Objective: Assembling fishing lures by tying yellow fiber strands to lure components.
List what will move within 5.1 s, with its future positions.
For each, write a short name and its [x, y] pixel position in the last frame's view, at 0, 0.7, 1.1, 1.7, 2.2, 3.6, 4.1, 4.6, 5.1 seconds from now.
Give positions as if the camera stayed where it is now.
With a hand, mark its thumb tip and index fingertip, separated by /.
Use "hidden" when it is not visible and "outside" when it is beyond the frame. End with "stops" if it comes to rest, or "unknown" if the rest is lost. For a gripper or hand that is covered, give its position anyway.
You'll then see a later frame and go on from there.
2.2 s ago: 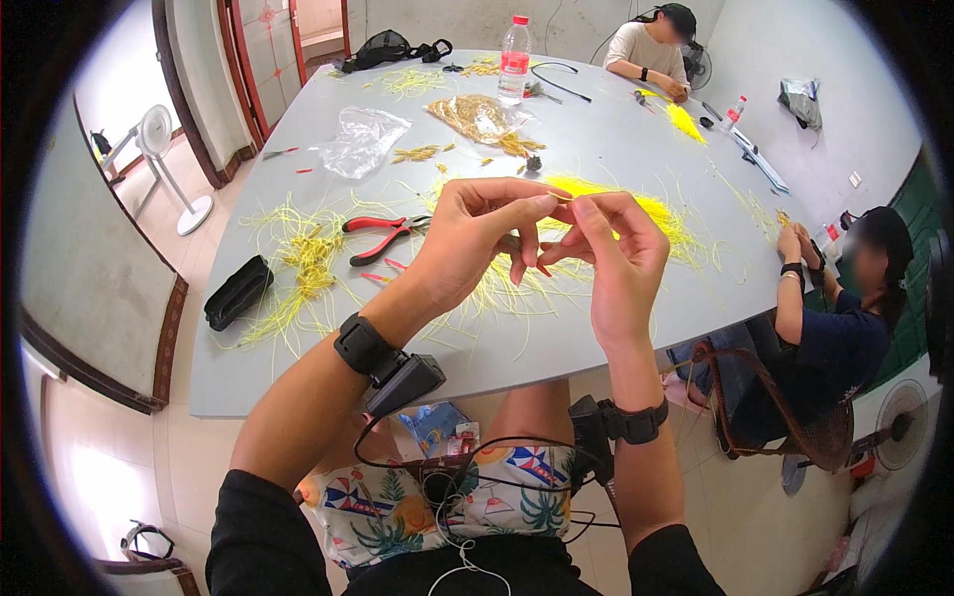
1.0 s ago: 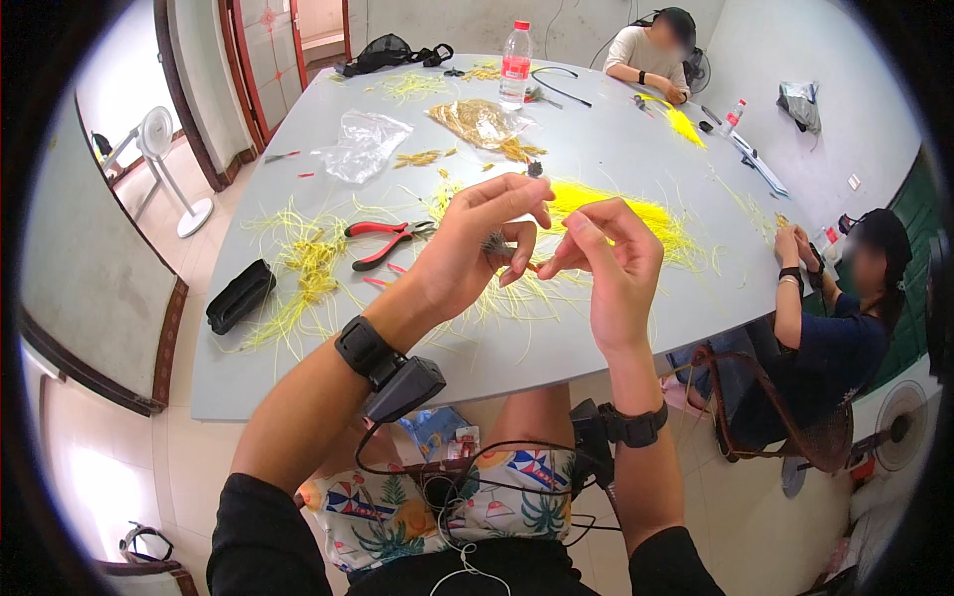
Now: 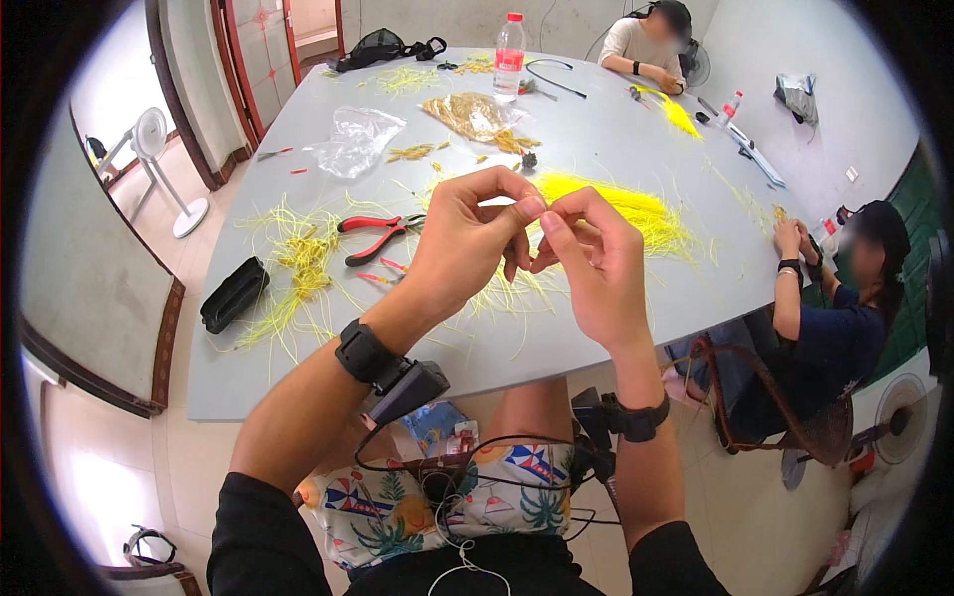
red-tipped tool with dark metal cluster: [507, 250] [482, 224] [479, 225] [496, 248] [499, 254] [423, 206] [428, 189] [433, 172] [438, 154]
yellow fiber strand: [544, 212] [554, 213] [541, 206] [558, 207] [560, 216] [458, 186] hidden hidden hidden
left hand: [543, 202]/[539, 212] [501, 146]/[520, 157] [507, 163]/[522, 168] [540, 196]/[551, 208] [544, 208]/[548, 220] [456, 158]/[454, 175] [444, 182]/[425, 173] [444, 151]/[436, 136] [464, 150]/[459, 129]
right hand: [547, 212]/[544, 223] [564, 205]/[560, 210] [556, 217]/[555, 224] [563, 211]/[563, 188] [582, 205]/[567, 223] [553, 270]/[557, 275] [566, 403]/[579, 385] outside [647, 264]/[643, 256]

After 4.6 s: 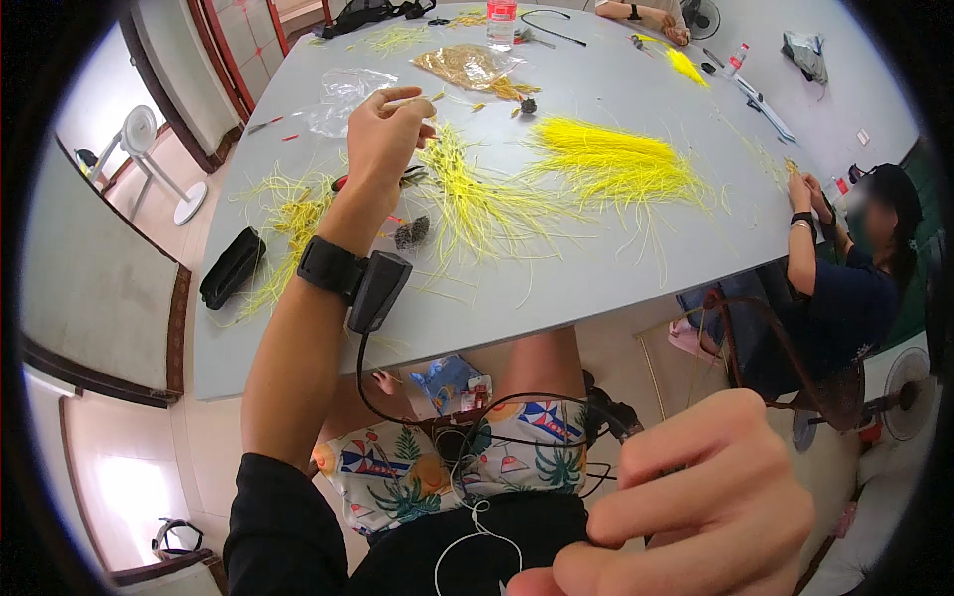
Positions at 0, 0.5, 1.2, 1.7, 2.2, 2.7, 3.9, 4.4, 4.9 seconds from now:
red-tipped tool with dark metal cluster: [419, 131] [422, 112] [439, 137] [444, 147] [448, 153] [493, 182] [523, 243] [525, 251] [522, 242]
yellow fiber strand: hidden hidden [610, 217] [627, 214] [604, 229] [585, 211] [574, 202] [579, 203] [575, 195]
left hand: [429, 109]/[420, 96] [449, 106]/[443, 86] [451, 118]/[448, 95] [461, 127]/[468, 112] [464, 135]/[476, 129] [544, 202]/[553, 171] [567, 209]/[567, 230] [570, 215]/[575, 229] [568, 205]/[571, 222]
right hand: outside [646, 213]/[642, 205] [616, 213]/[621, 209] [631, 206]/[638, 206] [608, 224]/[618, 226] [590, 207]/[597, 219] [583, 174]/[577, 166] [585, 176]/[587, 180] [584, 171]/[578, 171]

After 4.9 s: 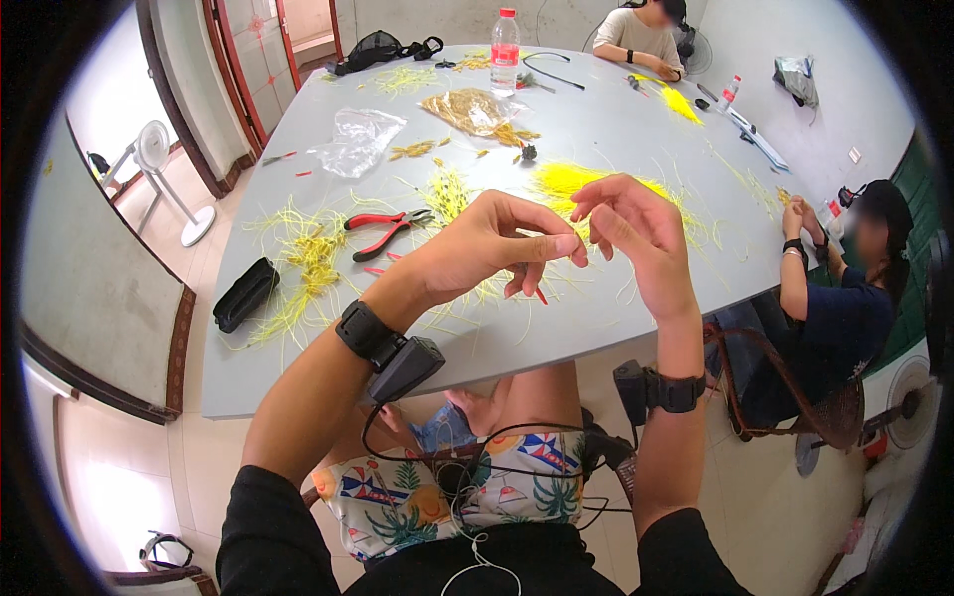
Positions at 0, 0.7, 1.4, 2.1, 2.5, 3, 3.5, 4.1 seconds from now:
red-tipped tool with dark metal cluster: [529, 277] [533, 280] [541, 236] [550, 226] [546, 222] [532, 208] [515, 195] [518, 198]
yellow fiber strand: [580, 232] [579, 234] [584, 206] [566, 222] stops
left hand: [573, 242]/[576, 258] [576, 244]/[577, 263] [573, 239]/[584, 178] [563, 242]/[579, 159] [568, 237]/[584, 164] [560, 218]/[547, 204] [545, 199]/[521, 188] [550, 202]/[526, 188]
right hand: [588, 209]/[583, 210] [584, 220]/[577, 220] [599, 194]/[615, 180] [571, 226]/[572, 215] [572, 219]/[574, 206] [571, 214]/[572, 206] [574, 217]/[573, 176] [566, 230]/[565, 170]

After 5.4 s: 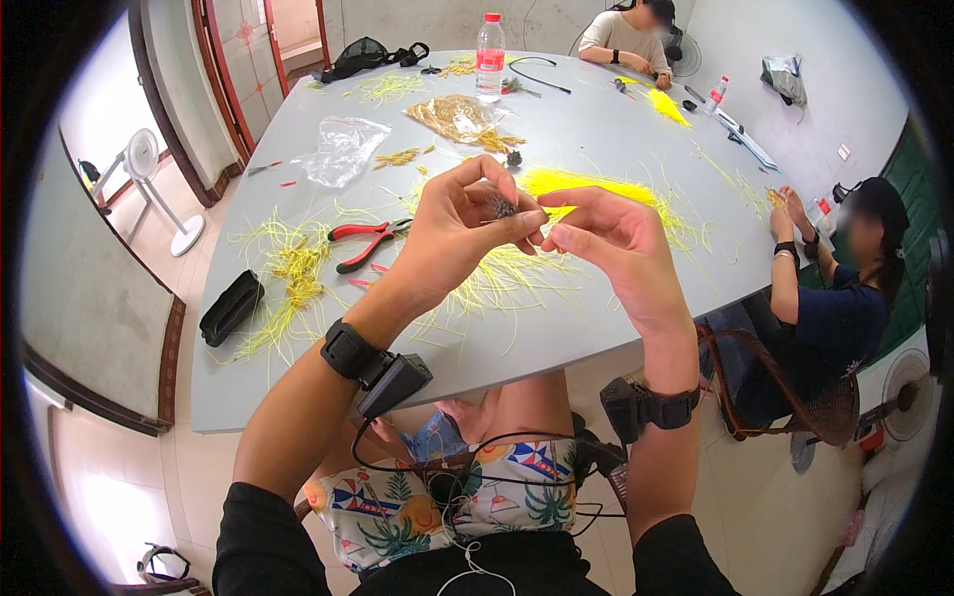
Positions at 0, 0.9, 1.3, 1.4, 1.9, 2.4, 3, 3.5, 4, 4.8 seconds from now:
red-tipped tool with dark metal cluster: [502, 210] [499, 206] [498, 205] [498, 204] [502, 210] [509, 217] [505, 219] [509, 216] [498, 214] [484, 201]
yellow fiber strand: [549, 225] [545, 231] [544, 231] [544, 230] [552, 224] [551, 225] [544, 224] [542, 223] [527, 227] [510, 228]
left hand: [539, 219]/[516, 203] [531, 217]/[515, 200] [532, 215]/[516, 198] [533, 215]/[517, 199] [536, 219]/[517, 203] [543, 227]/[518, 209] [537, 223]/[514, 213] [538, 225]/[535, 208] [502, 221]/[512, 216] [492, 207]/[504, 201]
right hand: [555, 233]/[542, 198] [553, 242]/[542, 182] [554, 242]/[540, 184] [553, 242]/[539, 184] [562, 226]/[551, 184] [556, 231]/[553, 225] [554, 229]/[558, 225] [548, 227]/[553, 220] [534, 233]/[544, 234] [525, 235]/[544, 241]

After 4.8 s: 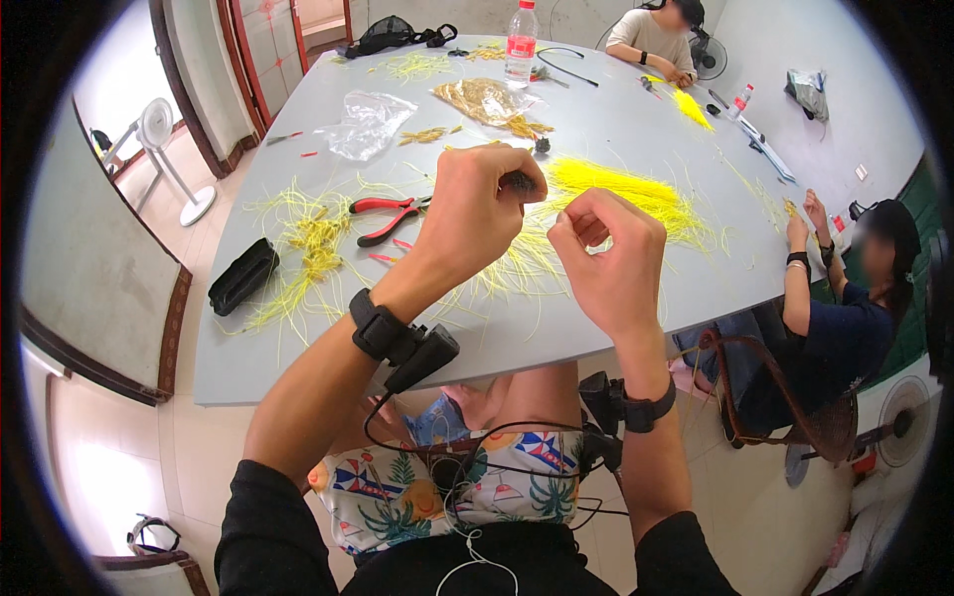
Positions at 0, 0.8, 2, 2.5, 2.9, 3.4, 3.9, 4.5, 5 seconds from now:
red-tipped tool with dark metal cluster: [516, 183] hidden [439, 167] [455, 177] [462, 177] [466, 175] [500, 214] [505, 204] [546, 211]
yellow fiber strand: [541, 213] [523, 199] hidden hidden hidden hidden hidden hidden hidden
yellow fiber strand: hidden hidden [640, 279] [598, 297] [572, 326] [574, 351] [558, 263] [557, 248] [573, 213]
left hand: [523, 190]/[537, 185] [529, 173]/[520, 190] [472, 170]/[469, 154] [491, 182]/[490, 169] [494, 180]/[493, 171] [496, 176]/[496, 168] [554, 226]/[551, 217] [556, 229]/[548, 220] [566, 229]/[580, 152]
right hand: [557, 221]/[575, 229] [578, 234]/[584, 239] [659, 306]/[672, 279] [598, 330]/[603, 283] [601, 359]/[579, 316] [587, 356]/[588, 343] [561, 273]/[574, 264] [566, 268]/[572, 261] [583, 216]/[586, 210]

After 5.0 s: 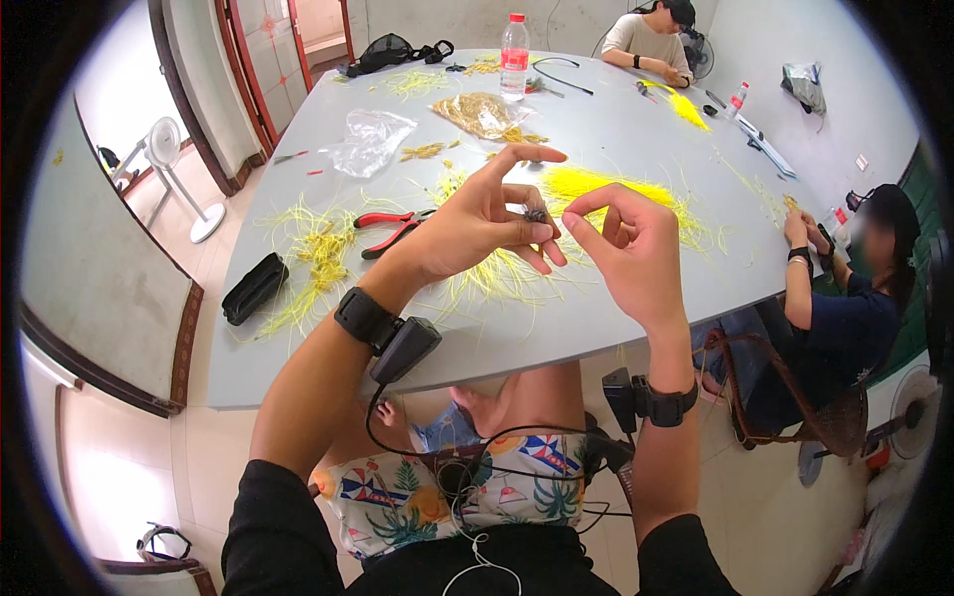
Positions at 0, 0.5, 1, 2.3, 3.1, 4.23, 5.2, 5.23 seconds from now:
red-tipped tool with dark metal cluster: [535, 218] [539, 222] [538, 224] [511, 195] [510, 196] [509, 201] [511, 211] [511, 211]
left hand: [554, 234]/[566, 159] [555, 243]/[576, 179] [555, 244]/[577, 183] [547, 200]/[519, 194] [548, 197]/[517, 192] [548, 204]/[517, 199] [554, 218]/[507, 210] [554, 218]/[506, 209]
right hand: [571, 221]/[574, 215] [557, 228]/[563, 229] [557, 227]/[560, 226] [584, 225]/[567, 221] [585, 225]/[570, 223] [573, 225]/[563, 225] [566, 228]/[557, 230] [565, 228]/[557, 230]

